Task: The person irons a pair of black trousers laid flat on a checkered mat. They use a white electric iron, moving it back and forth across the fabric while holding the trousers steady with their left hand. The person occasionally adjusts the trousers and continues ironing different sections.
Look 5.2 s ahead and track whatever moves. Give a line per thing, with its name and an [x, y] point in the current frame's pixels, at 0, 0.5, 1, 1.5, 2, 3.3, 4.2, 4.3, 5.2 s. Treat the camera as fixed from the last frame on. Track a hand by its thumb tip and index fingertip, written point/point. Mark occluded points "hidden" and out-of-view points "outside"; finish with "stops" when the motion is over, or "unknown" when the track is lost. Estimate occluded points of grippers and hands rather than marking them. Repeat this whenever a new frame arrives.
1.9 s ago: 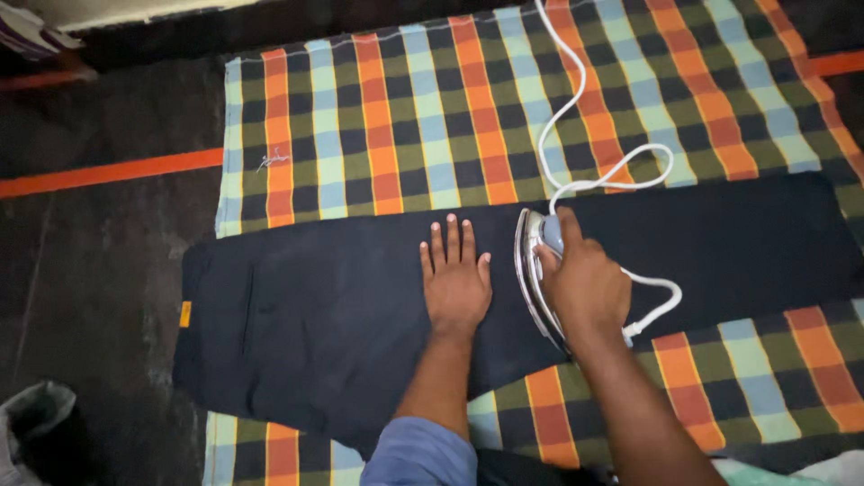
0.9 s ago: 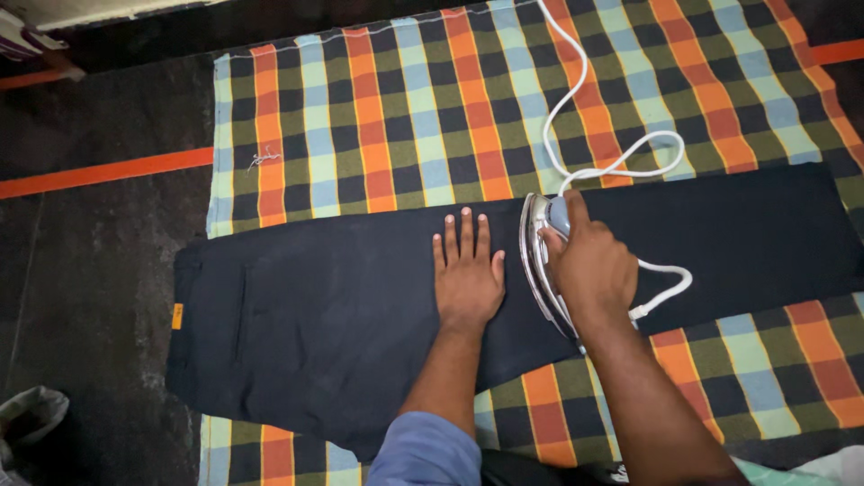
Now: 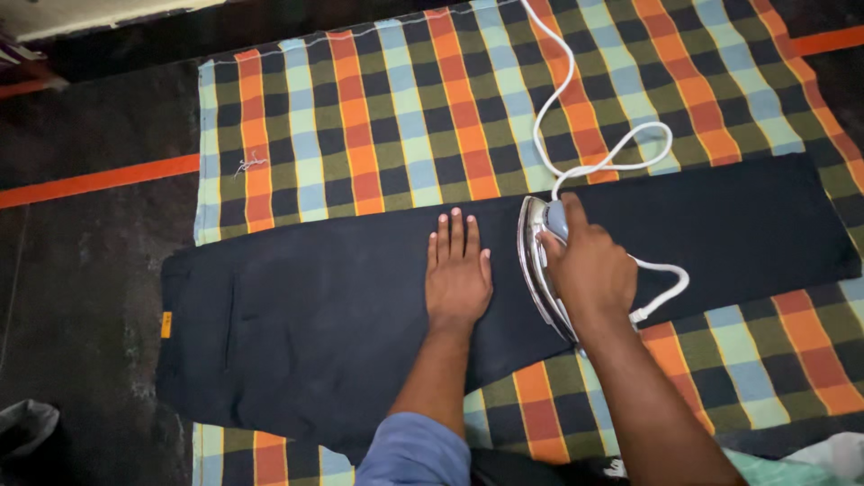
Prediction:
white electric iron: [552, 270] [556, 267] [559, 261] [572, 262] [586, 260] [661, 226] [547, 84] [553, 88] [563, 90]
right hand: [542, 236]/[570, 197] [544, 235]/[573, 194] [548, 229]/[580, 185] [558, 226]/[586, 185] [574, 223]/[604, 184] [638, 211]/[668, 178] [563, 79]/[582, 60] [571, 87]/[589, 63] [530, 269]/[540, 220]

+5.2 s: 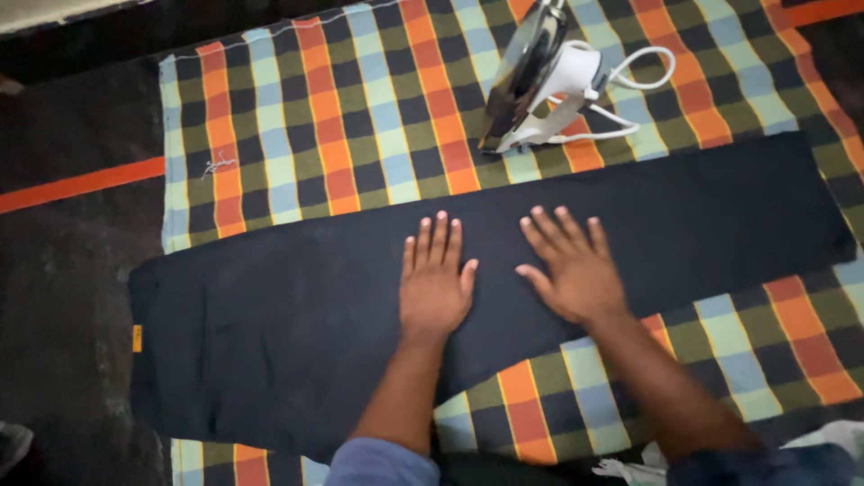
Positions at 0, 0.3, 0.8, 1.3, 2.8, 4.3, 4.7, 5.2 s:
black trousers: [456, 290] [456, 290] [456, 290] [456, 290] [456, 290] [427, 205] [440, 262] [485, 303]
left hand: [474, 261]/[453, 219] [466, 264]/[442, 221] [468, 263]/[439, 220] [468, 267]/[436, 222] [466, 264]/[437, 219] [110, 279]/[110, 259] [155, 396]/[171, 367] [252, 374]/[245, 345]
right hand: [523, 270]/[530, 220] [591, 219]/[620, 169] [585, 218]/[599, 167] [627, 209]/[653, 155] [690, 190]/[713, 144] [735, 190]/[725, 164] [699, 202]/[692, 172] [717, 238]/[707, 198]

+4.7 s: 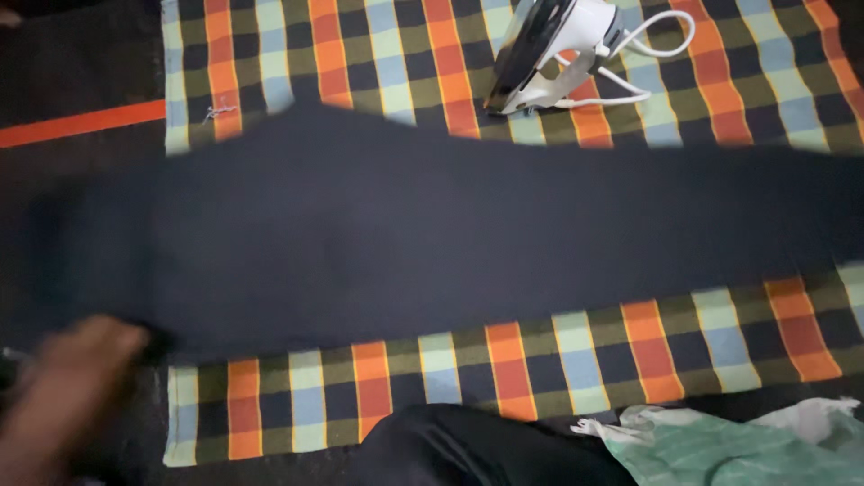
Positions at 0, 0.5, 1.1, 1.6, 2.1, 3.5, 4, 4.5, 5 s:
black trousers: [439, 232] [483, 274] stops
left hand: [136, 352]/[154, 324] [238, 336]/[231, 306] [436, 233]/[413, 184] [483, 247]/[460, 195] [460, 230]/[427, 179] [409, 203]/[361, 160] [483, 252]/[446, 201] [479, 250]/[443, 199] [489, 261]/[442, 200]
right hand: [713, 187]/[709, 155] [730, 225]/[724, 182] [545, 246]/[560, 192] [514, 248]/[534, 194] [528, 241]/[548, 190] [525, 243]/[545, 190] [525, 238]/[545, 186] [584, 227]/[604, 175] [517, 260]/[528, 205]

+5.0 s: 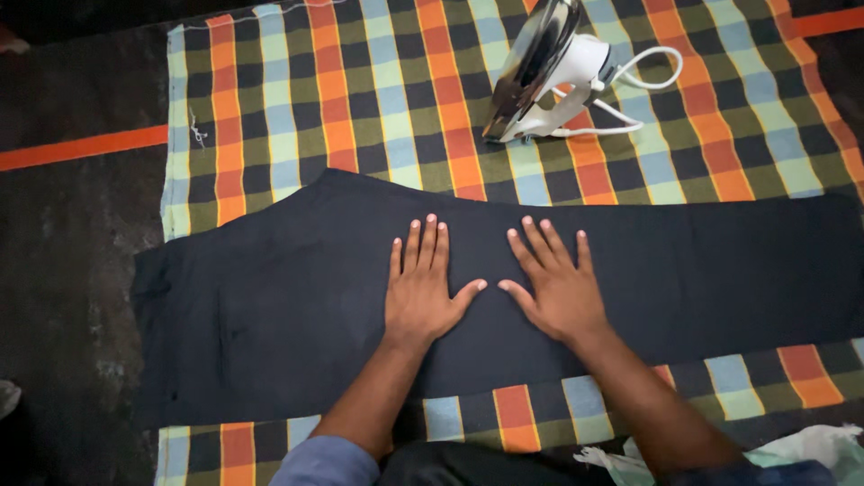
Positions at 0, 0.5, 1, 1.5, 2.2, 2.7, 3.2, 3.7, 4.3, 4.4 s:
left hand: [485, 282]/[439, 224] [484, 285]/[437, 223] [484, 284]/[437, 221] [484, 281]/[438, 221] [481, 278]/[443, 223] [482, 280]/[464, 225] [494, 271]/[461, 220] [498, 271]/[475, 218] stops
right hand: [512, 282]/[523, 229] [645, 232]/[670, 186] [527, 278]/[539, 226] [618, 248]/[648, 201] [590, 254]/[617, 206] [606, 249]/[634, 205] [605, 250]/[633, 206] [605, 248]/[634, 204] [529, 279]/[547, 229] [505, 289]/[515, 238]

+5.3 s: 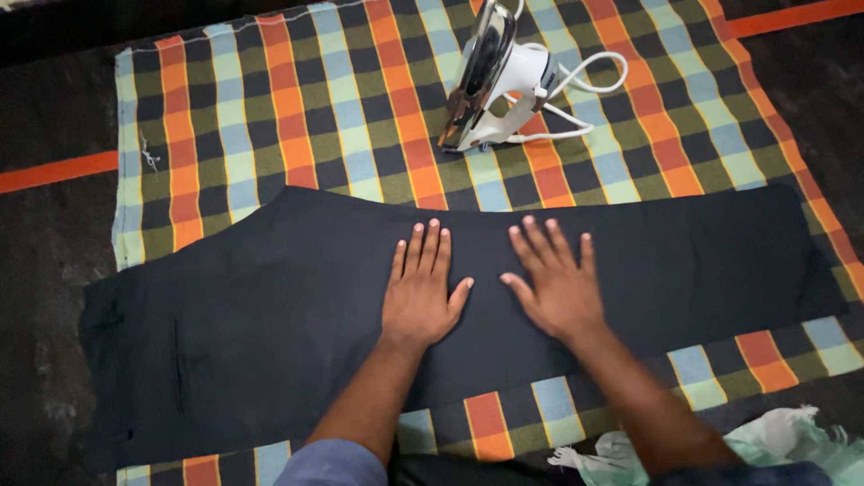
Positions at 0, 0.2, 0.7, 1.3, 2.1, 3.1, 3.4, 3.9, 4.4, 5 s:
left hand: [469, 281]/[442, 229] [469, 280]/[442, 229] [467, 282]/[440, 230] [463, 281]/[437, 229] [465, 280]/[438, 229] [467, 281]/[439, 231] [440, 312]/[413, 260] [252, 343]/[207, 307] [380, 282]/[341, 235] [376, 239]/[327, 195]
right hand: [507, 279]/[517, 230] [575, 248]/[596, 201] [583, 257]/[600, 209] [631, 250]/[654, 203] [637, 286]/[652, 235] [509, 298]/[524, 245] stops

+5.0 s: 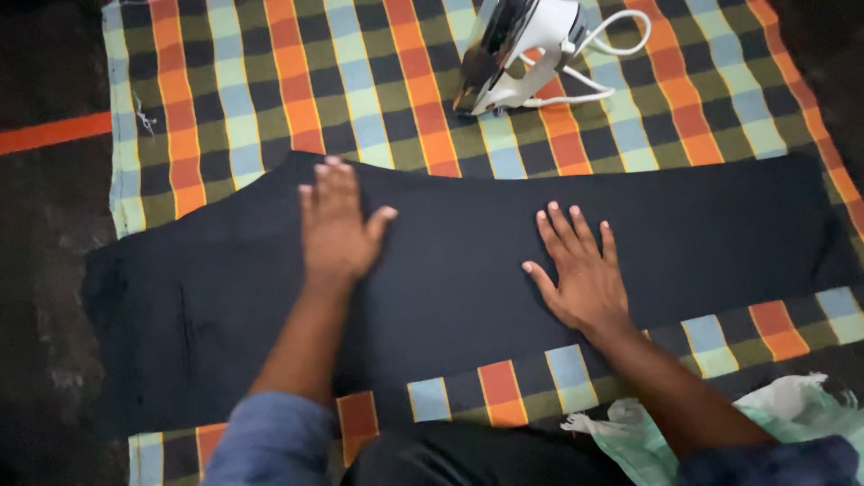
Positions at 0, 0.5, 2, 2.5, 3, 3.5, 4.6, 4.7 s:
white electric iron: [517, 51] [517, 51] [517, 51] [517, 51] [517, 51] [517, 51] [556, 88] [576, 122]
left hand: [391, 206]/[339, 159] [476, 274]/[433, 218] [514, 271]/[468, 215] [514, 261]/[472, 211] stops
right hand: [526, 265]/[543, 212] [529, 264]/[544, 212] [537, 258]/[554, 210] [572, 241]/[598, 193] [548, 243]/[579, 196] [543, 212]/[564, 170] [614, 88]/[610, 47] [628, 115]/[614, 75]

